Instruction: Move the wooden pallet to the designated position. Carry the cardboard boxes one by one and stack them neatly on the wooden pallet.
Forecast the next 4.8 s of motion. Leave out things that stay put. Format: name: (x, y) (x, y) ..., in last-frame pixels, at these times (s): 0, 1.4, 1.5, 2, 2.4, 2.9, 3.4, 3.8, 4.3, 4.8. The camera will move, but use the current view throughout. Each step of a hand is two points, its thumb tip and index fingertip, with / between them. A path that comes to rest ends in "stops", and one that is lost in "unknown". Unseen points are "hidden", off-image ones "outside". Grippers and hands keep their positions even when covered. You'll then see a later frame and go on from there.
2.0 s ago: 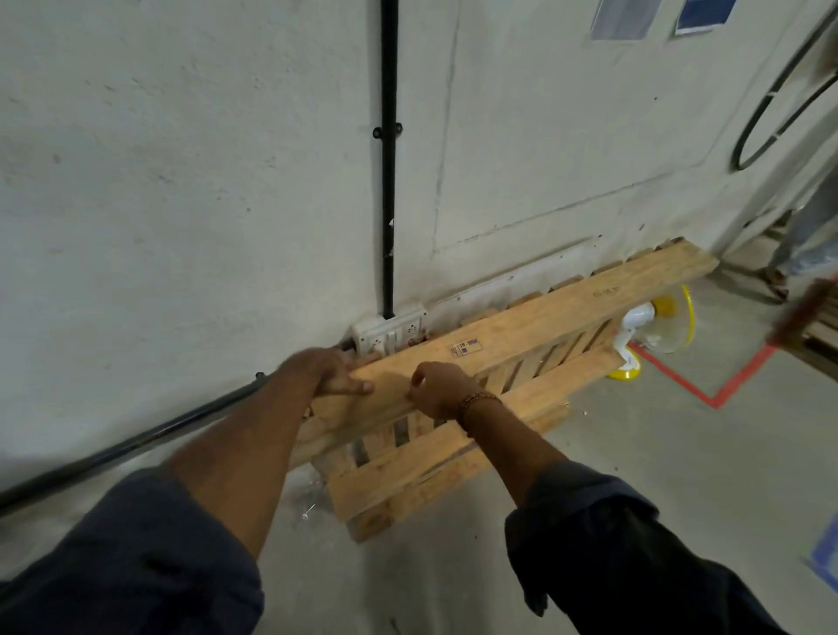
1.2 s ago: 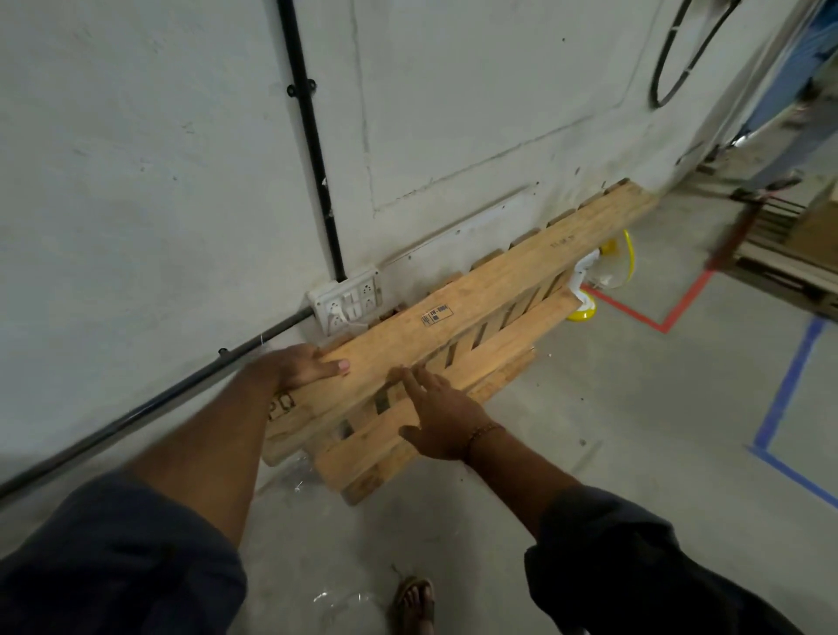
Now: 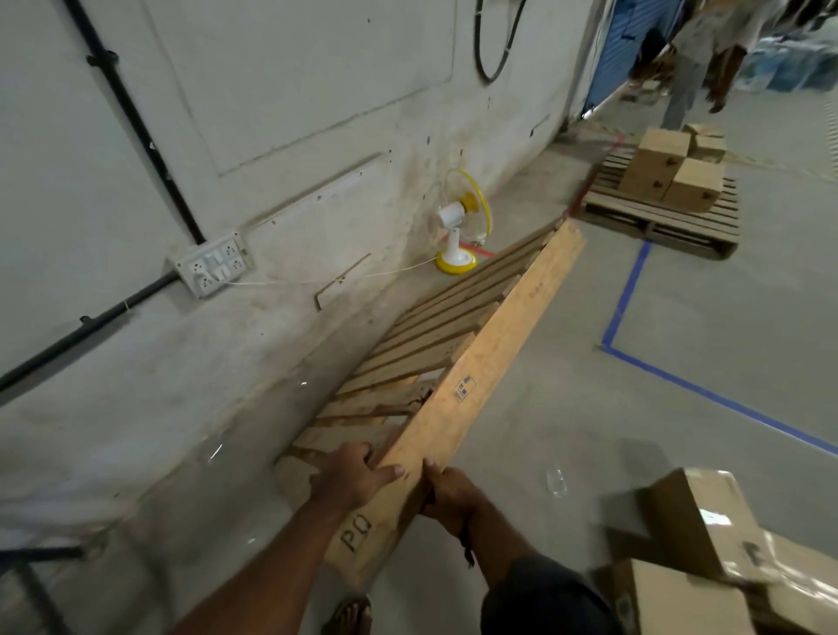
wooden pallet: (426, 373) (564, 471) (560, 481) (567, 532) (570, 554) (554, 542) (603, 547) stops
cardboard box with barcode label: (681, 602) (681, 602) (681, 602) (681, 602) (681, 602) (681, 602) (681, 602) (688, 624) outside outside
left hand: (404, 466)/(368, 476) (563, 625)/(493, 563) outside/(502, 579) outside outside outside (655, 630)/(628, 624) (658, 589)/(634, 563) (651, 610)/(638, 605) (677, 607)/(671, 600)
right hand: (426, 458)/(413, 473) (617, 563)/(606, 563) (626, 575)/(613, 577) outside/(653, 628) outside outside outside outside outside outside

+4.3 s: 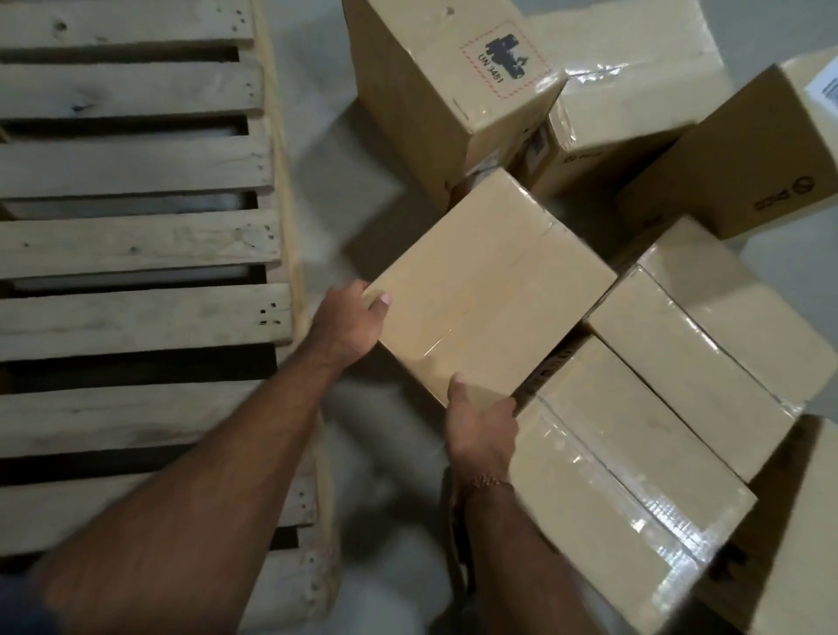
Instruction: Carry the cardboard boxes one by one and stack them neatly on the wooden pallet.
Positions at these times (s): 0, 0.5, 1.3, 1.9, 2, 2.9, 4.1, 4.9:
cardboard box with barcode label: (487, 288) (445, 322) (265, 230) hidden hidden hidden outside outside
left hand: (384, 293)/(371, 299) (379, 263)/(373, 257) (2, 128)/(191, 210) unknown
right hand: (466, 373)/(493, 401) (523, 328)/(532, 339) (391, 292)/(462, 227) unknown

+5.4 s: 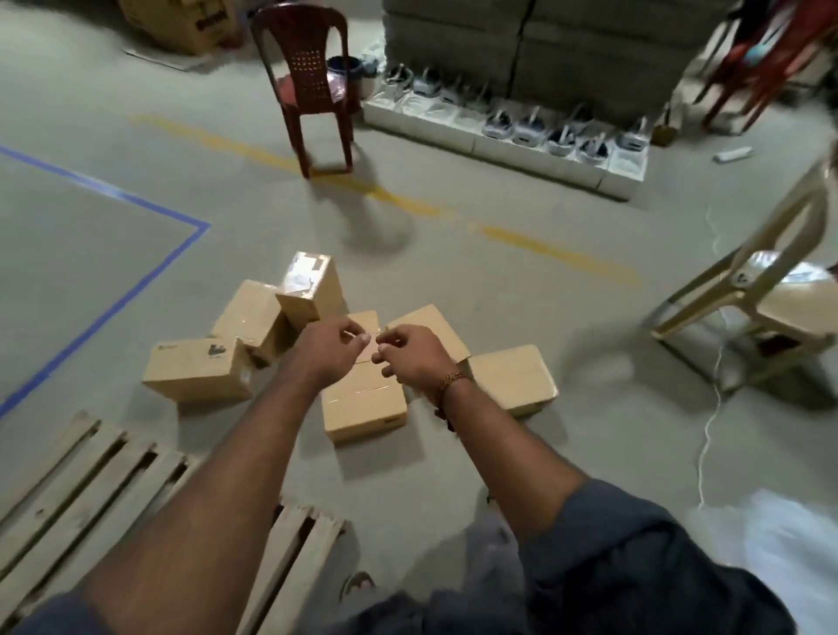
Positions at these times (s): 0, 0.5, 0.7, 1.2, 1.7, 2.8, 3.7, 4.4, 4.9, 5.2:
cardboard box with two labels: (513, 380) (513, 380) (513, 380) (513, 380) (513, 373) (544, 223) (252, 382) outside outside outside
left hand: (367, 337)/(362, 339) (506, 244)/(473, 212) (524, 256)/(503, 234) (501, 341)/(496, 333) (485, 367)/(481, 360) (501, 158)/(488, 186) (65, 517)/(192, 457) outside outside outside
right hand: (386, 351)/(376, 348) (540, 259)/(531, 254) (546, 282)/(543, 278) (527, 369)/(530, 375) (511, 393)/(510, 397) (640, 150)/(603, 190) (409, 394)/(367, 322) outside/(12, 576) outside outside

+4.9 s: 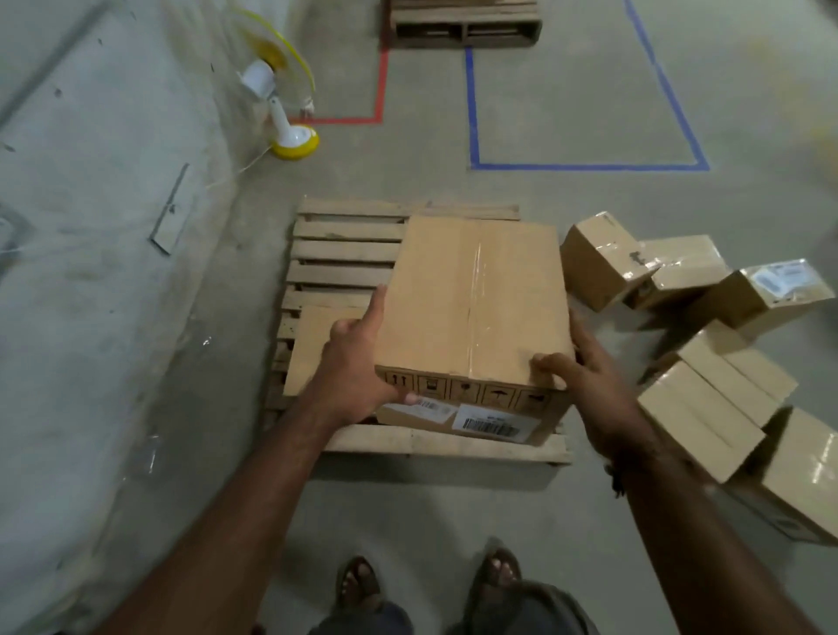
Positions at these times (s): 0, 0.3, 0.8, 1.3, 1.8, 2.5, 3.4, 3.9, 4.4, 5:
cardboard box with two labels: (474, 327) (432, 345) (412, 358) (408, 363) (406, 361) (406, 357) (403, 347) stops
left hand: (422, 401)/(374, 280) (392, 401)/(365, 334) (385, 410)/(365, 363) (376, 407)/(365, 362) (374, 403)/(364, 359) (374, 405)/(363, 360) (374, 411)/(370, 361) (508, 352)/(498, 324) outside outside
right hand: (533, 351)/(554, 297) (457, 362)/(477, 334) (429, 388)/(446, 360) (424, 391)/(437, 362) (425, 387)/(435, 358) (423, 387)/(439, 357) (421, 394)/(418, 373) (513, 368)/(513, 349) outside outside

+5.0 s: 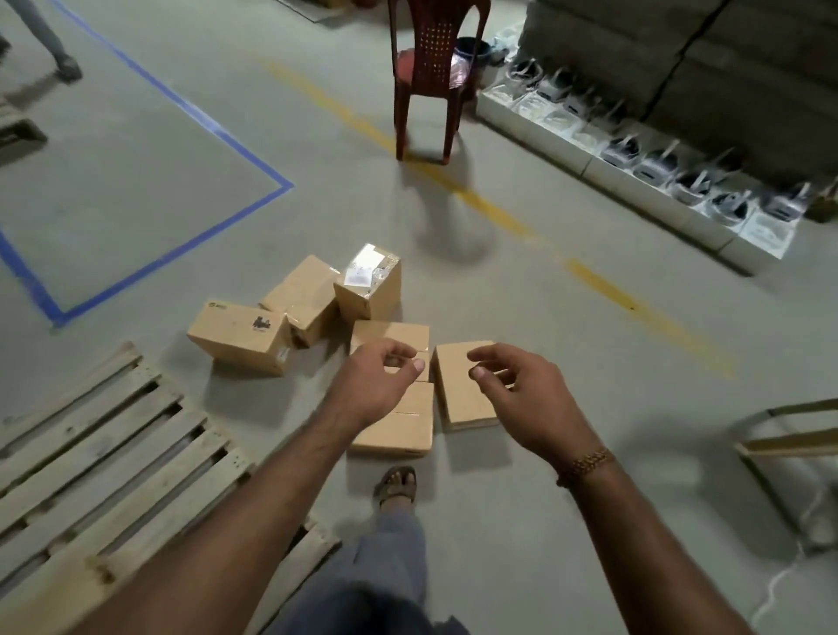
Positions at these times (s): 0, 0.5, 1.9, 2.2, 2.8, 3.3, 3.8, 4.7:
cardboard box with large shipping label: (465, 384) (465, 384) (546, 197) (515, 151) (452, 36) outside outside outside
left hand: (421, 362)/(415, 355) (484, 324)/(477, 333) (513, 124)/(520, 142) (464, 89)/(473, 107) outside/(413, 2) outside outside outside
right hand: (478, 370)/(466, 359) (509, 327)/(507, 323) (618, 120)/(593, 157) (571, 52)/(543, 93) outside outside outside outside

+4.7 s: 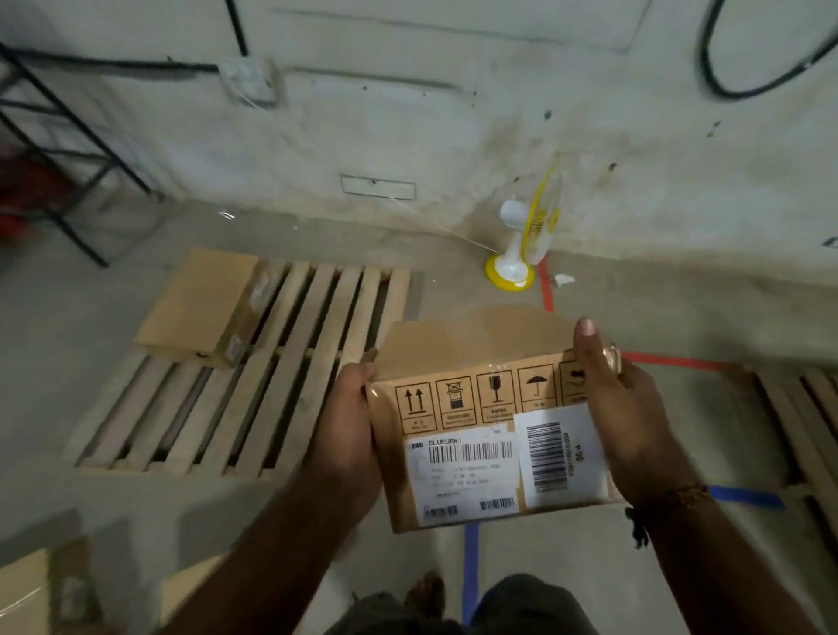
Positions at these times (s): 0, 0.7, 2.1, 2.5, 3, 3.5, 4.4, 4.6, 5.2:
cardboard box with large shipping label: (491, 419) (426, 123) (321, 268) (312, 272) (307, 280) stops
left hand: (367, 367)/(426, 374) (425, 173)/(373, 145) (333, 290)/(292, 293) (325, 292)/(292, 289) (320, 301)/(292, 296) (316, 290)/(292, 298) (322, 298)/(291, 294) (328, 295)/(290, 292) (323, 284)/(308, 286)
right hand: (592, 317)/(547, 369) (450, 89)/(445, 119) (328, 263)/(330, 261) (326, 265)/(323, 268) (323, 280)/(320, 278) (320, 274)/(316, 271) (318, 273)/(313, 261) (326, 265)/(313, 266) (328, 267)/(314, 271)

